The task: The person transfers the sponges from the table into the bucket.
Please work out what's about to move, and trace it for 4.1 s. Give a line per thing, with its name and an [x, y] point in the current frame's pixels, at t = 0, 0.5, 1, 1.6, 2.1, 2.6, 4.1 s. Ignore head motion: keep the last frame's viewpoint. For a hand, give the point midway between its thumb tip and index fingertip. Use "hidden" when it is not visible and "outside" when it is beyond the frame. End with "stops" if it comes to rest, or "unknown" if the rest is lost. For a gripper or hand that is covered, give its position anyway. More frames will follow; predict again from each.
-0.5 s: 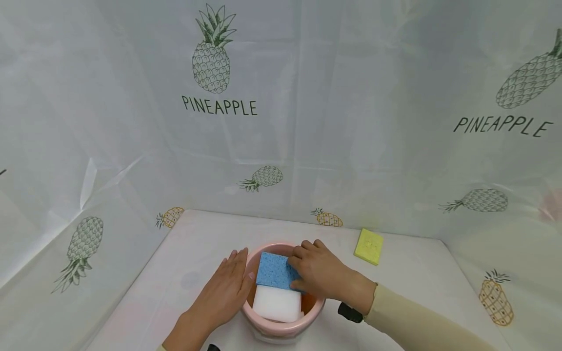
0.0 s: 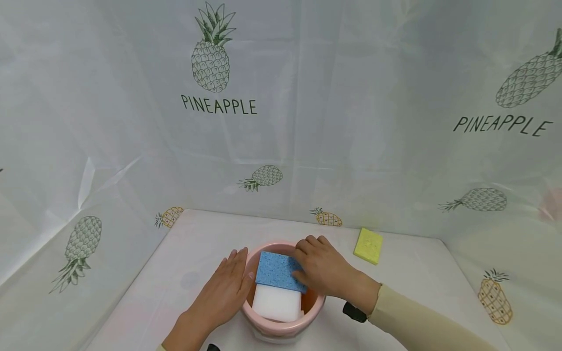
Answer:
yellow sponge: [369, 246] [369, 246] [369, 246] [369, 246] [372, 243] [374, 240] [385, 242]
right hand: [292, 270] [302, 256] [313, 241] [341, 237] [358, 249] [377, 252] [402, 262]

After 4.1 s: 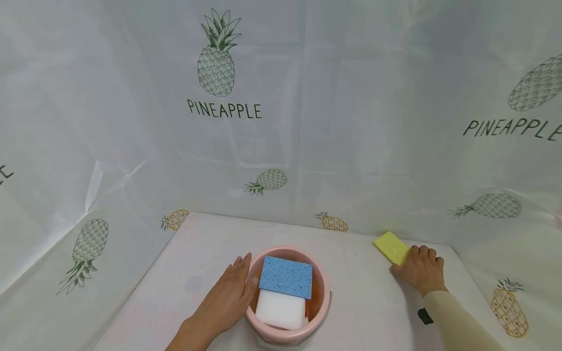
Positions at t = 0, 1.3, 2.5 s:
yellow sponge: [393, 249] [350, 238] [285, 276]
right hand: [411, 269] [366, 251] [297, 277]

